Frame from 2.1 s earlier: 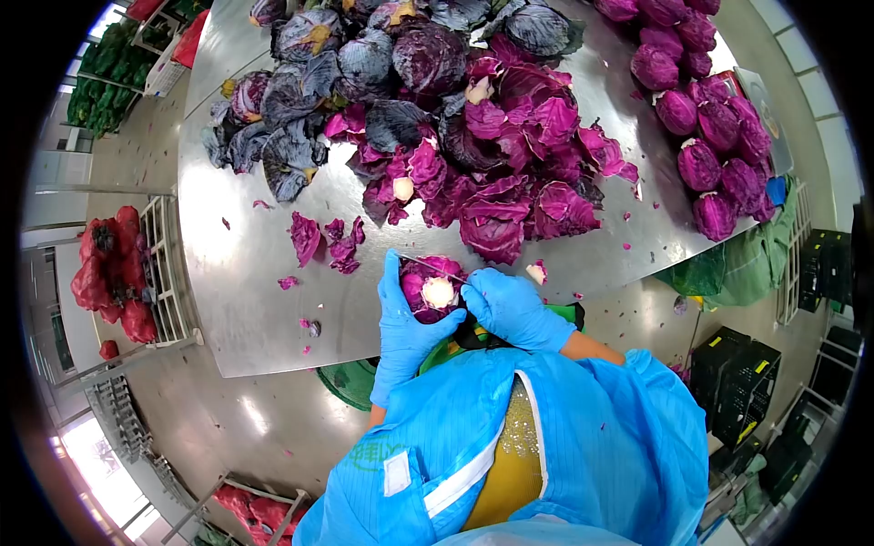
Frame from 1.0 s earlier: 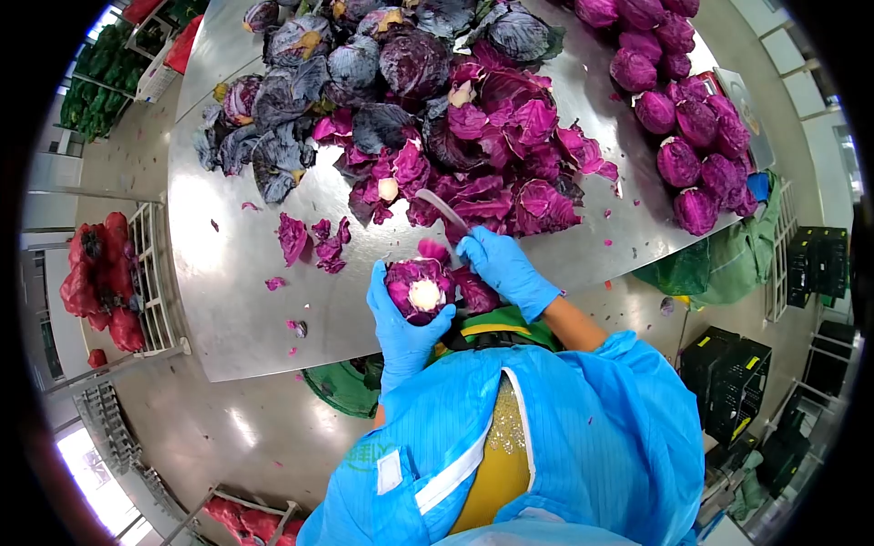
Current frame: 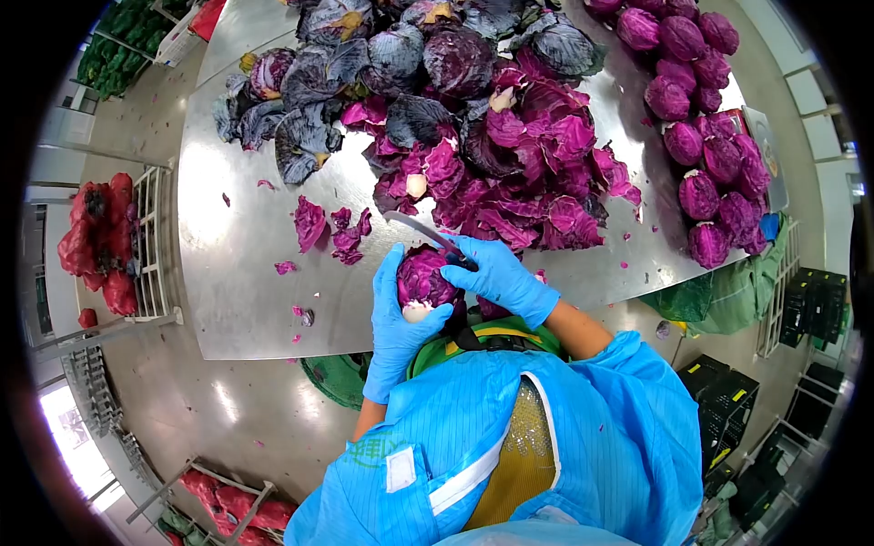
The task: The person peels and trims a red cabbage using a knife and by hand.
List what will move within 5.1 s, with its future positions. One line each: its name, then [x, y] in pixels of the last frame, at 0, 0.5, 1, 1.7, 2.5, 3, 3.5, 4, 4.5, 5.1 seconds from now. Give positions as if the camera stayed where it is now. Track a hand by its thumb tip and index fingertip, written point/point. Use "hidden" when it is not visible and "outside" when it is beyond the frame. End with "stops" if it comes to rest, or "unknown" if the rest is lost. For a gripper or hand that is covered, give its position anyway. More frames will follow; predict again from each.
red cabbage head: [426, 281] [435, 304] [402, 282] [409, 273] [413, 265] [414, 269] [393, 272] stops
curved knife: [434, 238] [466, 210] [420, 242] [400, 234] [413, 230] [403, 232] [394, 235] [400, 222] [398, 223] [392, 237]
left hand: [451, 305]/[398, 250] [446, 328]/[404, 272] [401, 305]/[373, 251] [425, 293]/[389, 240] [429, 306]/[400, 247] [421, 292]/[392, 246] [387, 297]/[360, 263] [327, 286]/[327, 272] [373, 288]/[361, 266] [365, 279]/[360, 262]
right hand: [441, 276]/[439, 244] [467, 245]/[463, 232] [426, 278]/[422, 224] [424, 264]/[424, 233] [433, 275]/[417, 220] [478, 198]/[479, 183] [400, 294]/[403, 231] [399, 285]/[407, 223] [394, 279]/[408, 223] [397, 296]/[402, 230]

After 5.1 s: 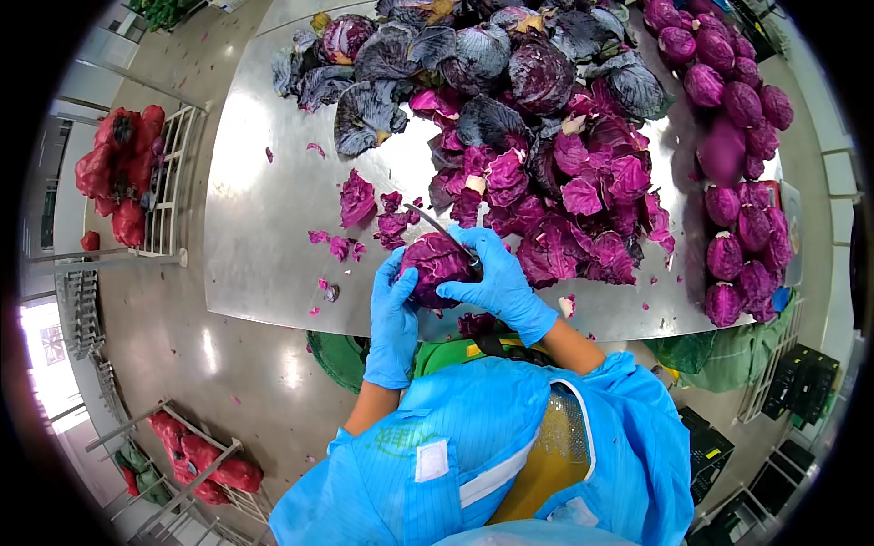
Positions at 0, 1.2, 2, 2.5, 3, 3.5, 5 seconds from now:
red cabbage head: [437, 269] [442, 261] [436, 256] [427, 252] [452, 264] [459, 271] [447, 262]
curved knife: [447, 233] [464, 218] [457, 211] [456, 205] [455, 212] [475, 241] [454, 224]
left hand: [410, 269]/[404, 250] [432, 287]/[410, 260] [404, 270]/[405, 238] [373, 260]/[359, 242] [455, 294]/[425, 253] [455, 303]/[433, 276] [464, 284]/[400, 231]
right hand: [439, 292]/[457, 229] [448, 273]/[465, 223] [436, 262]/[462, 222] [435, 254]/[457, 219] [444, 277]/[464, 217] [477, 249]/[486, 238] [457, 264]/[474, 236]

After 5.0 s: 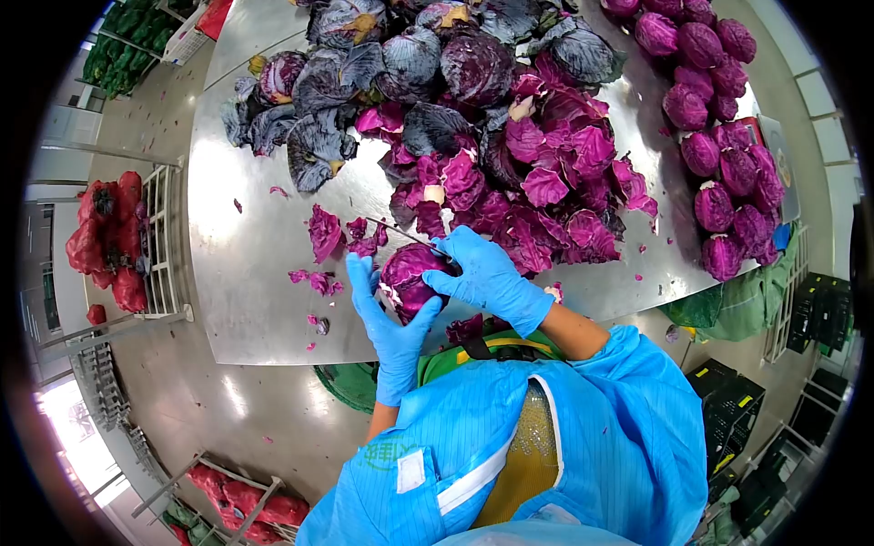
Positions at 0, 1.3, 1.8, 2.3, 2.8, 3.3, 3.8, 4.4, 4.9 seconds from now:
red cabbage head: [415, 280] [413, 276] [412, 282] [412, 278] [418, 285] [418, 281] [418, 268] [393, 292] [385, 287]
curved knife: [415, 240] [406, 280] [405, 277] [398, 284] [401, 284] [403, 283] [432, 214] [418, 248] [439, 278]
left hand: [436, 298]/[360, 261] [428, 302]/[386, 241] [431, 310]/[386, 241] [423, 306]/[389, 240] [429, 320]/[397, 246] [429, 313]/[396, 241] [441, 304]/[386, 239] [426, 316]/[352, 266] [426, 310]/[342, 271]
right hand: [425, 280]/[439, 247] [438, 272]/[435, 256] [428, 298]/[412, 255] [429, 280]/[412, 259] [461, 171]/[454, 156] [437, 266]/[422, 250] [427, 258]/[433, 231] [420, 279]/[419, 269] [420, 301]/[414, 268]

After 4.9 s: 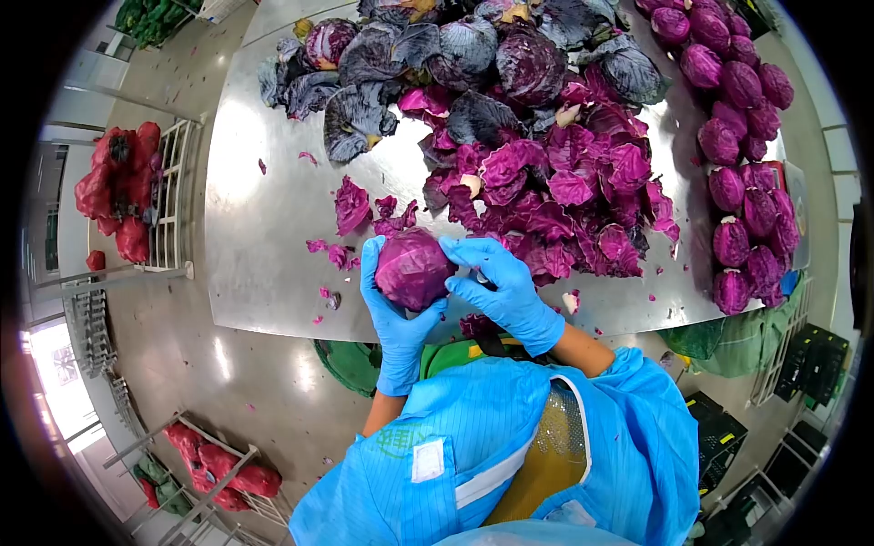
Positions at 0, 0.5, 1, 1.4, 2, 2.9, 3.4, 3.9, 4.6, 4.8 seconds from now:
red cabbage head: [414, 269] [425, 274] [438, 272] [435, 273] [435, 272] [430, 271] [445, 275] [432, 281] stops
curved knife: [471, 268] [477, 238] [487, 254] [429, 301] [438, 258] [450, 268] [486, 239] [503, 258] [443, 273] [443, 270]
left hand: [450, 298]/[370, 247] [423, 314]/[396, 235] [455, 307]/[392, 234] [462, 294]/[414, 231] [440, 299]/[410, 231] [394, 286]/[391, 242] [458, 288]/[384, 220] [459, 304]/[399, 263] [461, 300]/[399, 272] [461, 297]/[401, 269]
right hand: [449, 289]/[447, 255] [464, 266]/[452, 243] [457, 299]/[453, 226] [459, 286]/[441, 251] [448, 290]/[453, 223] [459, 282]/[461, 222] [477, 233]/[459, 263] [498, 288]/[484, 288] [463, 298]/[477, 298] [462, 294]/[477, 292]

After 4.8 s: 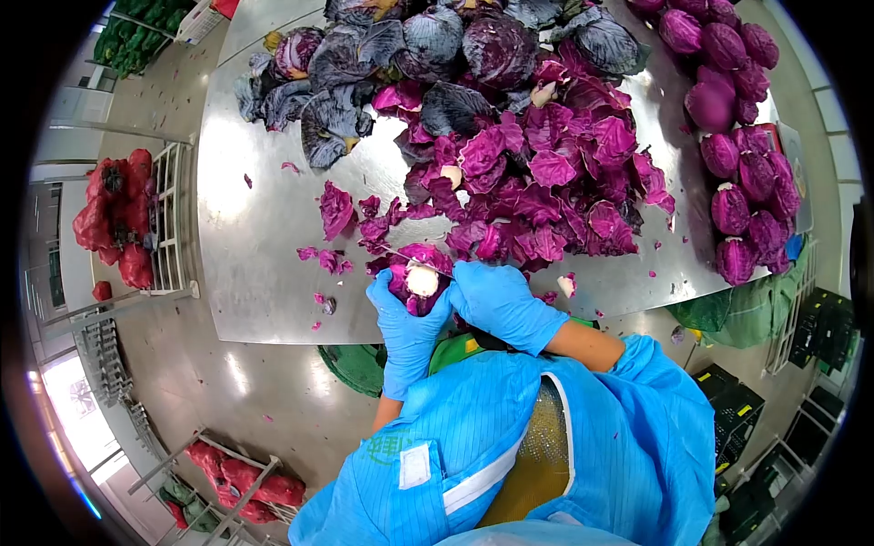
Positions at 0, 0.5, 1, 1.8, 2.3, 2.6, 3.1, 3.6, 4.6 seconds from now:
red cabbage head: [419, 277] [418, 278] [419, 284] [438, 262] [432, 267] [454, 270] [454, 279] [450, 271] [442, 256]
curved knife: [429, 265] [428, 255] [453, 254] [432, 233] [467, 222] [435, 224] [510, 162] [436, 285] [453, 233]
white cabbage stem piece: hidden hidden hidden [439, 235] [429, 234] [422, 234] [408, 233] stops
left hand: [451, 290]/[388, 268] [450, 288]/[387, 268] [446, 304]/[382, 267] [465, 288]/[415, 243] [466, 293]/[411, 247] [482, 286]/[421, 242] [483, 303]/[415, 245] [476, 300]/[419, 232] [466, 285]/[407, 219]
right hand: [450, 287]/[465, 284] [458, 271]/[465, 267] [469, 265]/[466, 237] [462, 252]/[463, 245] [460, 271]/[469, 236] [448, 261]/[447, 225] [521, 192]/[528, 154] [462, 269]/[430, 236] [449, 275]/[448, 217]

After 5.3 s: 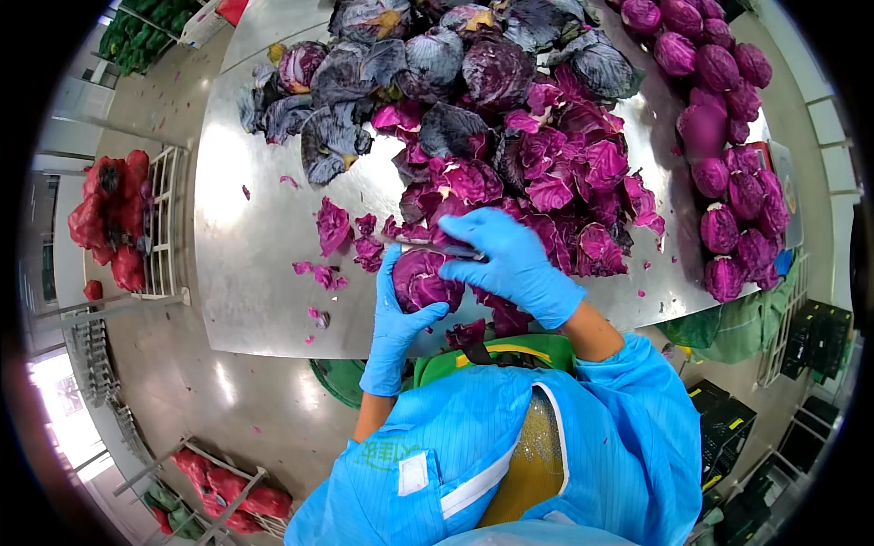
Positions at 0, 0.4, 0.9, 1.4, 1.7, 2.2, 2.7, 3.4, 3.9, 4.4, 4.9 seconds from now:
red cabbage head: [426, 281] [428, 279] [428, 290] [427, 303] [420, 296] [440, 291] [445, 302] [440, 296] [413, 306] [431, 307] [422, 303]
curved knife: [437, 248] [438, 220] [435, 237] [453, 226] [447, 264] [451, 253] [459, 277] [443, 289] [442, 285] [440, 281] [486, 229]
left hand: [449, 310]/[397, 246] [450, 314]/[400, 240] [444, 318]/[399, 250] [444, 335]/[386, 273] [449, 323]/[382, 268] [459, 319]/[411, 264] [462, 330]/[422, 280] [465, 318]/[406, 278] [434, 328]/[377, 280] [455, 336]/[394, 270] [444, 323]/[396, 271]
right hand: [449, 270]/[449, 216] [439, 246]/[447, 234] [439, 272]/[446, 269] [474, 240]/[477, 232] [445, 301]/[447, 243] [467, 255]/[473, 252] [456, 301]/[452, 268] [452, 317]/[446, 257] [495, 245]/[524, 179] [433, 321]/[434, 263] [494, 259]/[495, 232]

